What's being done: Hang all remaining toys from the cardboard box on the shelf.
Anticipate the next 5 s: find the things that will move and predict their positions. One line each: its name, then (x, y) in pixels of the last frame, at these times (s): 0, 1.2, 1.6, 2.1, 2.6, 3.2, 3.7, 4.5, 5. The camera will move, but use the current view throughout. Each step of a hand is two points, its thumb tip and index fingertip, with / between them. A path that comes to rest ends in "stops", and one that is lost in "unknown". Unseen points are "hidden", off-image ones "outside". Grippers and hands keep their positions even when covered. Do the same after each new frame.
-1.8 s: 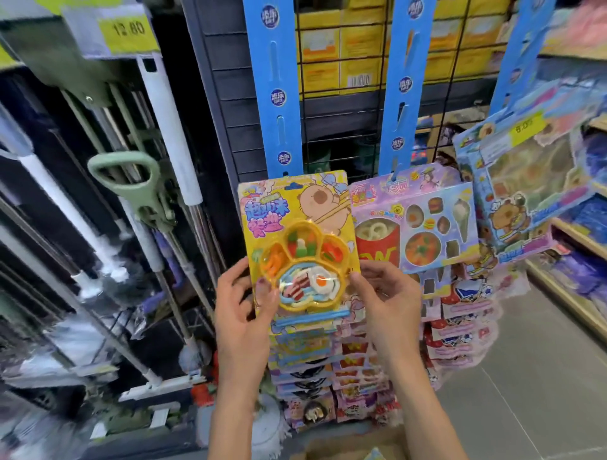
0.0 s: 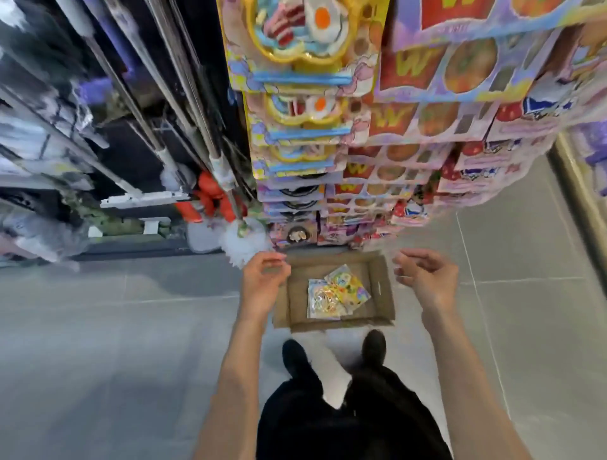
yellow toy food pack with green paw tray: (347, 287) (347, 287) (346, 290) (352, 287) (357, 290) (358, 298) (365, 290) (360, 234) (370, 127)
yellow toy food pack with orange paw tray: (325, 301) (325, 301) (330, 305) (340, 302) (338, 305) (326, 291) (323, 279) (284, 270) (248, 141)
left hand: (287, 268)/(284, 260) (324, 310)/(321, 310) (322, 309)/(315, 308) (336, 294)/(326, 295) (332, 300)/(331, 299) (327, 322)/(323, 311) (332, 322)/(328, 298) (304, 301)/(291, 275) (290, 226)/(263, 199)
right hand: (396, 254)/(397, 252) (359, 305)/(359, 309) (350, 303)/(352, 306) (353, 292)/(360, 293) (369, 298)/(366, 299) (384, 301)/(378, 303) (369, 292)/(382, 274) (384, 268)/(381, 245) (410, 175)/(410, 145)

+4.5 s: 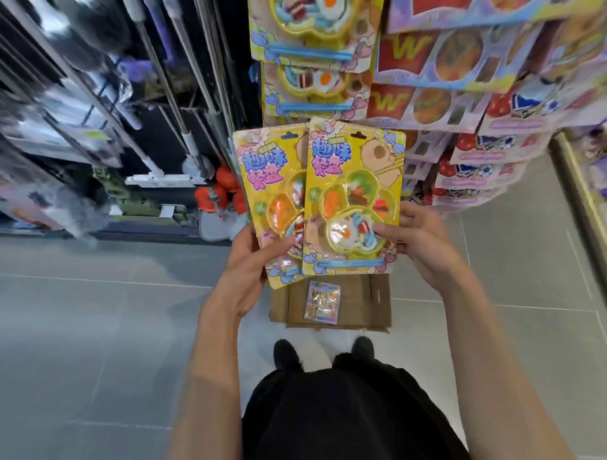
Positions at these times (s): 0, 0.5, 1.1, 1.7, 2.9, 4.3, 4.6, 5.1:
yellow toy food pack with green paw tray: (353, 199) (364, 80) outside outside outside outside stops
yellow toy food pack with orange paw tray: (275, 201) (255, 83) outside outside outside outside outside outside
left hand: (293, 246)/(285, 225) (283, 155)/(263, 134) outside outside outside outside outside outside
right hand: (371, 230)/(372, 213) (393, 127)/(398, 104) outside outside outside outside outside outside

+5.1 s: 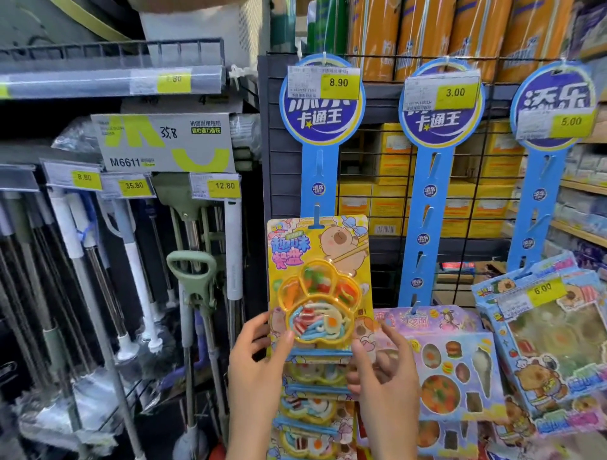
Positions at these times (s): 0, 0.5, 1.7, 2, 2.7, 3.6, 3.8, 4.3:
left hand: (293, 327)/(278, 309) (285, 339)/(267, 318) outside outside outside outside outside outside
right hand: (353, 339)/(377, 324) (354, 361)/(360, 345) outside outside outside outside outside outside

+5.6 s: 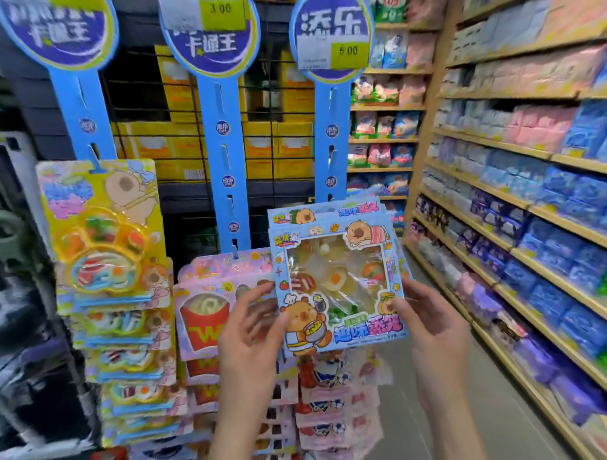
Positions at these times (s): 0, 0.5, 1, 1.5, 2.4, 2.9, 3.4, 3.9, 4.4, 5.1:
blue capybara toy box with window: (337, 280) (341, 219) (342, 212) (338, 222) stops
left hand: (292, 309)/(279, 282) (298, 242)/(291, 221) (300, 236)/(290, 216) (295, 260)/(291, 245) (332, 338)/(311, 327) (331, 343)/(297, 324) (313, 335)/(297, 311) (325, 367)/(299, 345) (323, 373)/(288, 355) (308, 419)/(289, 395)
right hand: (394, 297)/(400, 279) (392, 248)/(398, 227) (391, 239)/(400, 216) (388, 260)/(393, 245) (388, 293)/(396, 284) (392, 296)/(390, 298) (391, 302)/(379, 291) (380, 323)/(371, 312) (380, 334)/(374, 323) (384, 361)/(352, 371)

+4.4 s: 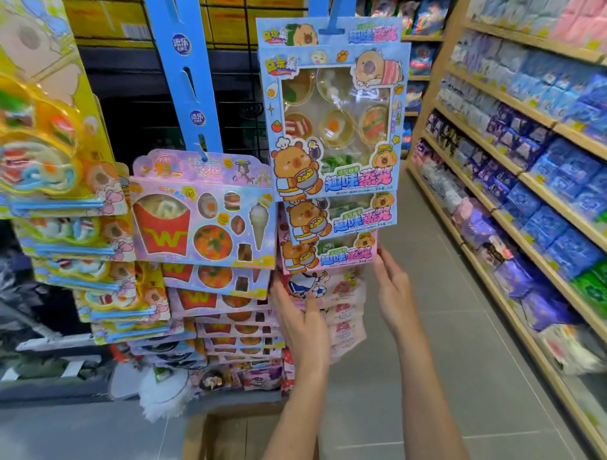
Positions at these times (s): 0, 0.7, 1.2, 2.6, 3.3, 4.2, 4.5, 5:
left hand: (309, 290)/(274, 272) (293, 329)/(276, 308) (301, 328)/(288, 309) (192, 305)/(156, 289) (170, 288)/(143, 265) (170, 315)/(168, 307) (205, 329)/(190, 309) (199, 329)/(176, 304)
right hand: (372, 254)/(367, 243) (374, 280)/(340, 289) (375, 290)/(346, 299) (255, 291)/(268, 294) (278, 279)/(296, 261) (271, 328)/(272, 305) (260, 332)/(299, 308) (258, 334)/(281, 309)

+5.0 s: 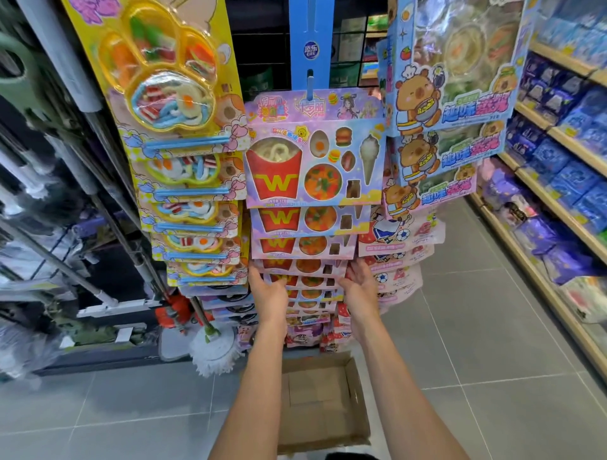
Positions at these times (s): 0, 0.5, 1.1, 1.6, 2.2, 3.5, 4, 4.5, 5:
left hand: (281, 277)/(255, 255) (269, 279)/(261, 262) (276, 283)/(268, 267) (277, 293)/(277, 277) (276, 286)/(270, 271) (106, 181)/(96, 167) (79, 139)/(115, 129) (124, 180)/(162, 176) (135, 202)/(168, 199)
right hand: (337, 279)/(353, 256) (345, 278)/(351, 254) (347, 281)/(350, 261) (340, 297)/(343, 278) (341, 297)/(350, 278) (270, 158)/(272, 134) (231, 157)/(241, 133) (256, 180)/(256, 162) (257, 222)/(251, 211)

